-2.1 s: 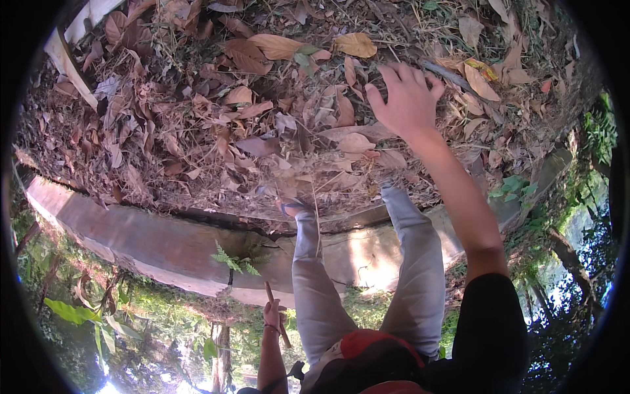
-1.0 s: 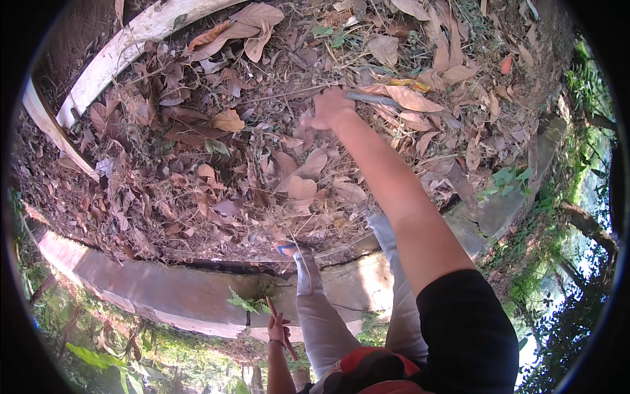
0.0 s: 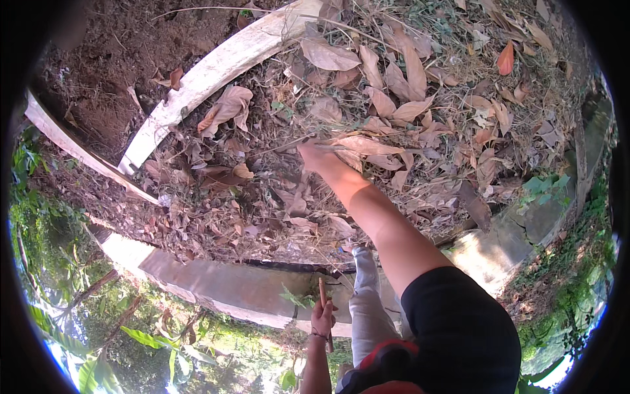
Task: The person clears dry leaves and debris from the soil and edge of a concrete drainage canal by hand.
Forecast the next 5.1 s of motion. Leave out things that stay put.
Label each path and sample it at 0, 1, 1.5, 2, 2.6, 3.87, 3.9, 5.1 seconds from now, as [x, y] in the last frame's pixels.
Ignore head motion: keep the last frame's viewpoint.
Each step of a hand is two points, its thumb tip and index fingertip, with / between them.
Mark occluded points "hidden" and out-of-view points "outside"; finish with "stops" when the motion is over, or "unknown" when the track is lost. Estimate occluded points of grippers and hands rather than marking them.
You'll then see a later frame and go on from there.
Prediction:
short wooden stick: [326, 313] [329, 314] [332, 321] [345, 322] [331, 326] [328, 312] [326, 314] [305, 330]
left hand: [328, 301]/[330, 301] [327, 308]/[328, 303] [330, 304]/[337, 304] [346, 307]/[351, 310] [329, 311]/[335, 310] [330, 304]/[332, 296] [327, 305]/[329, 298] [302, 325]/[305, 319]
right hand: [302, 161]/[302, 149] [299, 126]/[286, 107] [426, 27]/[403, 22] [346, 75]/[338, 55] [417, 69]/[394, 67] [418, 95]/[400, 58] [389, 127]/[367, 93] [341, 171]/[323, 153]

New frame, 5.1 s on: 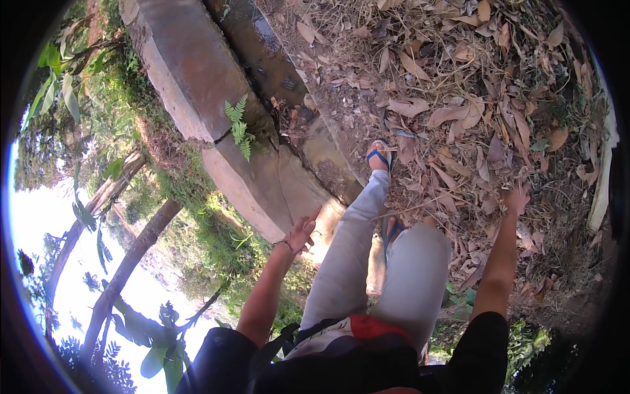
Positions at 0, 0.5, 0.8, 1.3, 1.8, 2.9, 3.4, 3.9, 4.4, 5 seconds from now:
short wooden stick: [305, 229] [270, 215] [254, 158] [226, 85] [190, 62] [235, 54] [244, 54] [227, 61] [238, 58] [241, 66]
clump of dry leaves and twigs: hidden hidden hidden hidden hidden [548, 79] [548, 79] [529, 40] outside [508, 45]
left hand: [313, 222]/[312, 211] [283, 195]/[281, 198] [271, 143]/[270, 148] [245, 73]/[240, 81] [210, 47]/[205, 54] [260, 47]/[251, 50] [268, 48]/[259, 52] [250, 54]/[239, 59] [261, 51]/[253, 56] [264, 59]/[257, 64]
right hand: [505, 192]/[518, 176] [504, 193]/[518, 181] [503, 193]/[512, 184] [496, 195]/[504, 189] [494, 192]/[498, 191] [519, 249]/[514, 230] [577, 135]/[577, 153] [535, 37]/[543, 40] outside [524, 85]/[538, 85]

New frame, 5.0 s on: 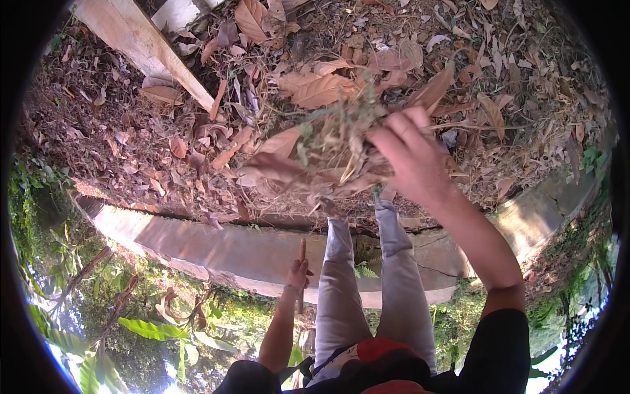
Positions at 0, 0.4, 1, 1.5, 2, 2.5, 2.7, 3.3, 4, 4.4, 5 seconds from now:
short wooden stick: [302, 275] [302, 277] [294, 277] [305, 274] [297, 279] [302, 277] [295, 275] [287, 226] [344, 116] [392, 84] [293, 121]
handful of brown leaves: hidden hidden [327, 93] [327, 93] [342, 98] [534, 110] [551, 116] hidden hidden hidden hidden
pile of dry leaves and grass: hidden hidden hidden hidden hidden hidden hidden [364, 122] [425, 106] [431, 119] [397, 130]
left hand: [307, 261]/[307, 264] [307, 262]/[307, 266] [297, 263]/[299, 266] [310, 262]/[312, 264] [300, 266]/[302, 269] [305, 264]/[307, 268] [299, 262]/[301, 265] [301, 219]/[295, 232] [362, 109]/[358, 113] [404, 84]/[400, 80] [305, 118]/[299, 114]
right hand: [373, 150]/[372, 139] [536, 42]/[545, 8] [360, 95]/[333, 91] [354, 129]/[324, 99] [365, 120]/[352, 105] [542, 126]/[554, 108] [561, 142]/[577, 133] [419, 115]/[426, 71] [424, 127]/[417, 112] [413, 186]/[416, 167] [434, 200]/[437, 177]

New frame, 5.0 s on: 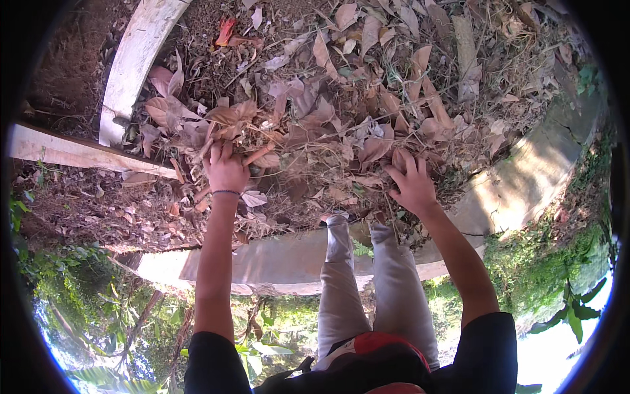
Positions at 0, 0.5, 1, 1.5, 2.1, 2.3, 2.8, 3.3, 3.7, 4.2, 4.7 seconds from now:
short wooden stick: [234, 170] [234, 215] [245, 226] [253, 219] [250, 218] [249, 218] [247, 217] [242, 238] [213, 188] [252, 179] [246, 216]
pile of dry leaves and grass: [315, 148] [288, 161] [279, 178] [262, 195] [242, 183] [245, 184] [261, 180] [260, 198] [254, 183] [285, 183] [260, 208]
left hand: [242, 163]/[238, 161] [242, 208]/[236, 205] [252, 219]/[247, 213] [258, 213]/[256, 213] [255, 206]/[252, 202] [255, 208]/[252, 205] [256, 213]/[253, 212] [252, 233]/[249, 233] [211, 174]/[207, 175] [259, 179]/[251, 169] [248, 216]/[247, 212]
right hand: [396, 191]/[389, 168] [391, 170]/[378, 152] [305, 141]/[291, 103] [277, 83]/[330, 69] [185, 206]/[170, 193] [185, 217]/[168, 201] [244, 144]/[222, 133] [350, 140]/[335, 135] [364, 147]/[352, 125] [367, 133]/[367, 111] [344, 177]/[314, 138]

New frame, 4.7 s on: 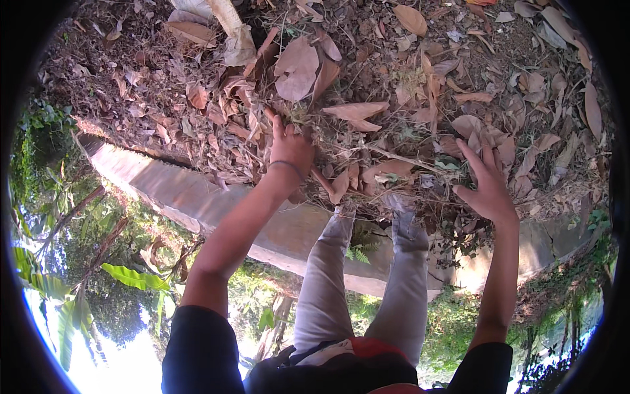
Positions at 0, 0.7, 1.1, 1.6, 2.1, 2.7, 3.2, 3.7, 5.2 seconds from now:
short wooden stick: [300, 156] [280, 178] [282, 177] [284, 175] [287, 172] hidden hidden hidden hidden
pile of dry leaves and grass: [379, 163] [307, 153] [309, 149] [309, 155] [371, 142] [358, 157] hidden hidden hidden
left hand: [305, 157]/[304, 151] [288, 178]/[286, 172] [292, 183]/[281, 164] [290, 187]/[280, 174] [298, 166]/[300, 154] [317, 233]/[303, 225] [382, 239]/[368, 202] [272, 235]/[271, 234] [474, 196]/[461, 187]
right hand: [466, 183]/[471, 136] [292, 83]/[292, 48] [263, 171]/[263, 138] [272, 160]/[279, 157] [391, 112]/[392, 89] [416, 178]/[424, 147] [513, 197]/[524, 188] [496, 213]/[491, 215] [500, 271]/[492, 271]

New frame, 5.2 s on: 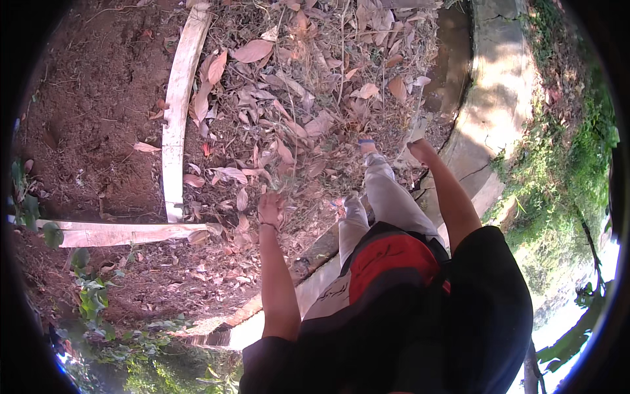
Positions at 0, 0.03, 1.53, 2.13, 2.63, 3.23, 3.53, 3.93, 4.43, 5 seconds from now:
left hand: [272, 191]/[275, 191] [271, 188]/[273, 187] [292, 241]/[273, 229] [315, 201]/[319, 199] [404, 230]/[404, 239] [410, 224]/[421, 228] [409, 225]/[418, 227] [402, 238]/[411, 236] [393, 238]/[404, 236] [393, 235]/[404, 235]
right hand: [407, 143]/[411, 147] [409, 143]/[413, 147] [272, 228]/[276, 232] [302, 164]/[309, 160] [264, 20]/[244, 19] outside outside outside [279, 43]/[266, 32] [298, 61]/[288, 59]

